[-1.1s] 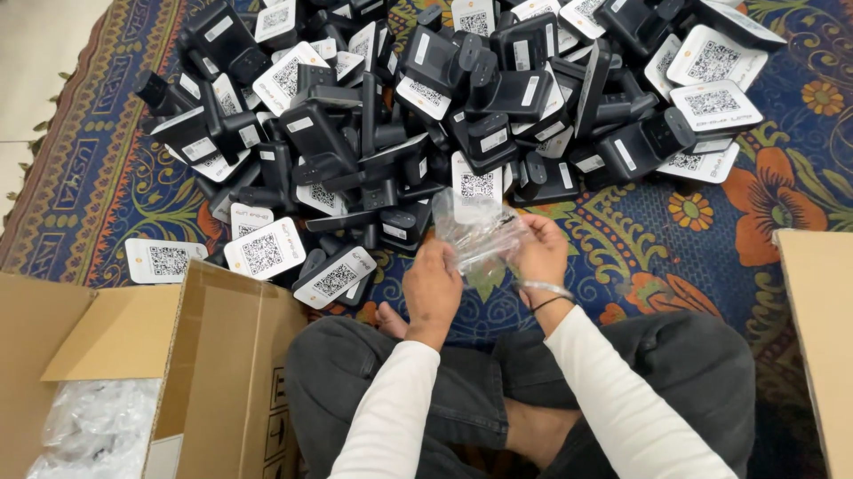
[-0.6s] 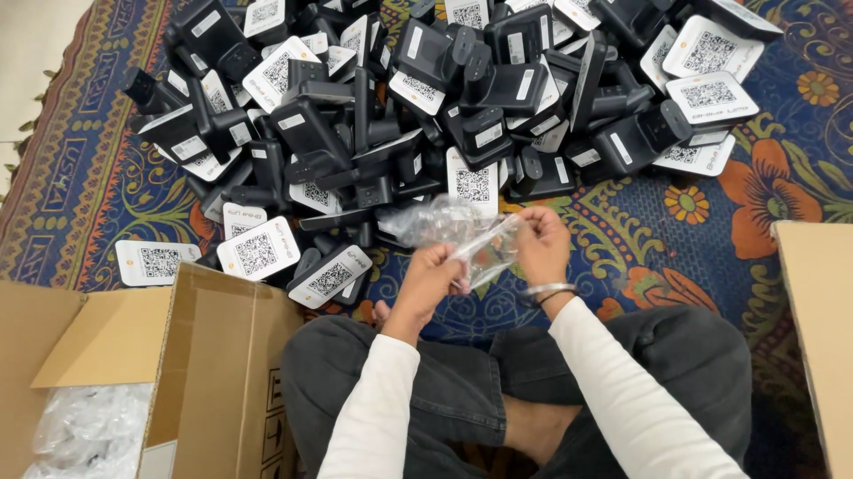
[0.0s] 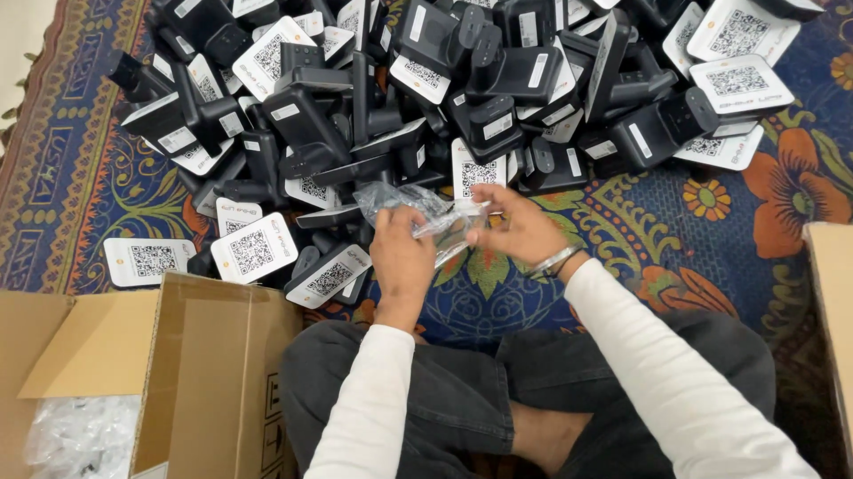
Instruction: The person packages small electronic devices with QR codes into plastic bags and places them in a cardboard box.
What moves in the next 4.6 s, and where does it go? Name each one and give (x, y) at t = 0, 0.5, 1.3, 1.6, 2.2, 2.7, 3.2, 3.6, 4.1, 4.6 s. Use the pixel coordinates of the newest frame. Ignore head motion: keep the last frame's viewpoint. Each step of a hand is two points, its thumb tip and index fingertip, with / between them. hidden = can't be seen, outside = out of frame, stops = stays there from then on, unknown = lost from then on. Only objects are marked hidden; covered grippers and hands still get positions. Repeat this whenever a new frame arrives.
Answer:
clear plastic bag: (429, 217) (441, 220) (459, 242) (474, 251) (463, 233) (451, 241) (436, 254) (491, 200) (480, 196) (482, 236)
black device with white QR code face: (488, 125) (488, 125) (499, 157) (532, 180) (502, 264) (514, 252) (469, 265) (520, 221) (517, 219) (485, 236)
left hand: (422, 232)/(420, 224) (445, 235)/(437, 229) (461, 245)/(448, 241) (462, 251)/(449, 256) (444, 230)/(441, 228) (495, 276)/(497, 266) (516, 293)/(525, 287) (489, 267)/(485, 257) (481, 262)/(477, 262) (517, 269)/(483, 231)
right hand: (470, 239)/(472, 190) (462, 162)/(477, 98) (497, 183)/(530, 118) (552, 196)/(592, 149) (542, 270)/(533, 260) (540, 273)/(520, 263) (511, 289)/(527, 242) (558, 241)/(518, 237) (560, 238)/(516, 225) (511, 259)/(515, 234)

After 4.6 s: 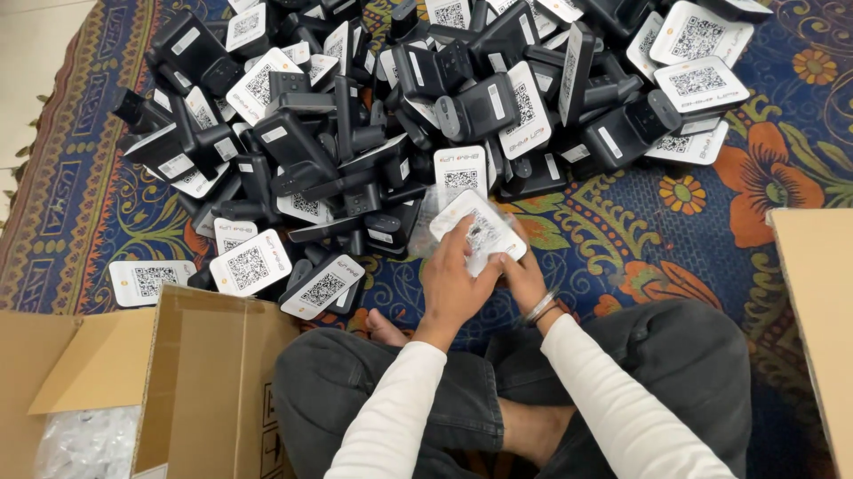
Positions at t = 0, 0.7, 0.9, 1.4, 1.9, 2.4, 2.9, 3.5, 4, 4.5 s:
clear plastic bag: (469, 229) (474, 230) (479, 230) (477, 228) (481, 224) (488, 241) (480, 234) (450, 248) (436, 247) (480, 247)
black device with white QR code face: (478, 234) (481, 237) (487, 236) (495, 239) (502, 237) (495, 247) (487, 239) (460, 251) (444, 248) (457, 238)
left hand: (500, 254)/(467, 222) (475, 268)/(479, 245) (464, 259)/(460, 253) (488, 280)/(473, 268) (492, 282)/(474, 275) (497, 279)/(487, 285) (505, 275)/(496, 257) (502, 264)/(499, 261) (492, 250)/(485, 251) (488, 249)/(484, 239)
right hand: (500, 251)/(504, 228) (504, 251)/(494, 248) (513, 245)/(492, 247) (529, 237)/(490, 245) (533, 234)/(487, 246) (529, 238)/(503, 245) (495, 273)/(528, 237) (495, 272)/(510, 247) (490, 280)/(492, 273) (527, 265)/(526, 268)

